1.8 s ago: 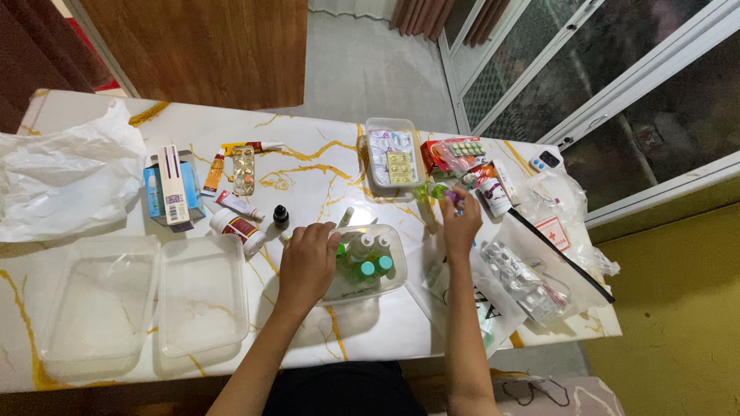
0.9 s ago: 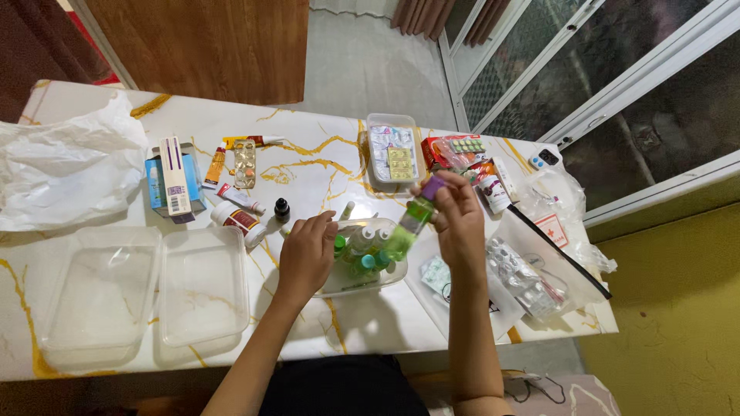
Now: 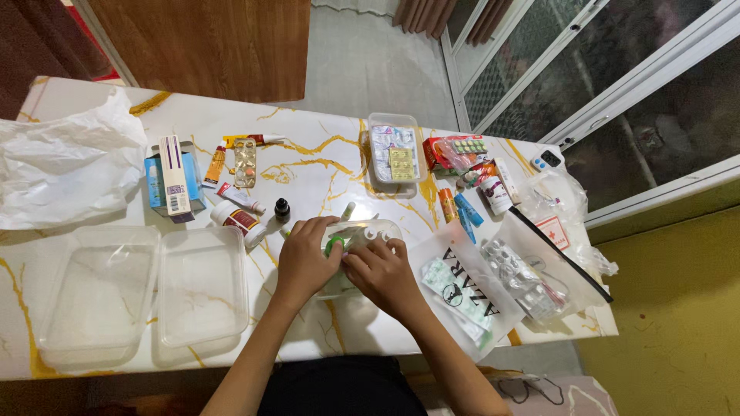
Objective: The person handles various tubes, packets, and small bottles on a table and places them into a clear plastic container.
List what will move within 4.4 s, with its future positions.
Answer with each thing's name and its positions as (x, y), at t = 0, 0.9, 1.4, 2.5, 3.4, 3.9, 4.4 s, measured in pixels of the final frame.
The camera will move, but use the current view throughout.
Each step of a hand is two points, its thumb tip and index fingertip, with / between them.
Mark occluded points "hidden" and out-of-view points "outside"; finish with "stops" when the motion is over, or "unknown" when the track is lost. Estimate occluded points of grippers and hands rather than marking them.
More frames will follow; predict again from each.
green bottle with purple cap: hidden (348, 264) (348, 283) stops
clear plastic container of small bottles: (358, 257) (358, 257) (352, 262) (349, 295) (338, 290) stops
small green roll-on vial: (284, 231) (284, 231) (284, 231) (284, 231) (298, 241) (323, 230) (360, 191)
small pale roll-on vial: (348, 211) (348, 211) (348, 211) (348, 211) (352, 208) (377, 196) (380, 197)
left hand: (338, 243)/(336, 219) (336, 238)/(331, 215) (302, 267)/(297, 241) (291, 279)/(300, 263) (294, 230)/(299, 229) (311, 231)/(310, 226) (356, 204)/(355, 191)
right hand: (346, 268)/(348, 259) (348, 269)/(353, 261) (400, 248)/(404, 239) (399, 278)/(399, 267) (351, 214)/(347, 201) (375, 201)/(374, 193) (378, 205)/(378, 189)

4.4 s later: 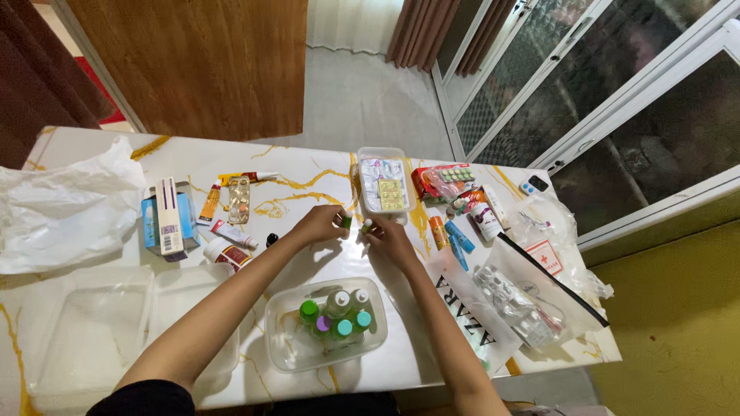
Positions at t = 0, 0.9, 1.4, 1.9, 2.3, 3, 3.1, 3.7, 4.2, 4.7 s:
clear plastic container of small bottles: (326, 324) (326, 324) (328, 323) (336, 289) (340, 280) stops
small pale roll-on vial: (365, 228) (350, 225) stops
orange tube: (438, 232) (438, 232) (438, 232) (438, 232) (438, 232) (437, 231) (436, 230) (416, 243) (352, 276) (355, 277)
left hand: (344, 235)/(343, 222) (298, 244)/(301, 233) (290, 328)/(270, 291) (302, 292)/(304, 264) (306, 282)/(305, 254) (306, 266)/(318, 253) (306, 267)/(318, 253) (313, 252)/(316, 234) (337, 257)/(356, 258) (347, 262)/(357, 261)
right hand: (365, 236)/(365, 220) (394, 244)/(391, 237) (375, 299)/(373, 278) (382, 266)/(379, 250) (389, 258)/(384, 244) (443, 237)/(446, 232) (437, 236)/(444, 229) (416, 247)/(409, 246) (355, 286)/(354, 309) (358, 288)/(358, 306)

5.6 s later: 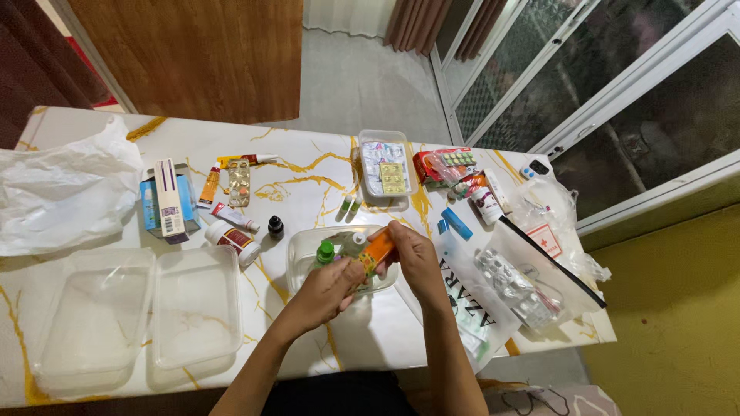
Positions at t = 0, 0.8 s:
orange tube: (370, 257) (401, 204)
left hand: (358, 266)/(364, 279) (292, 231)/(297, 225)
right hand: (393, 227)/(372, 240) (432, 199)/(435, 180)

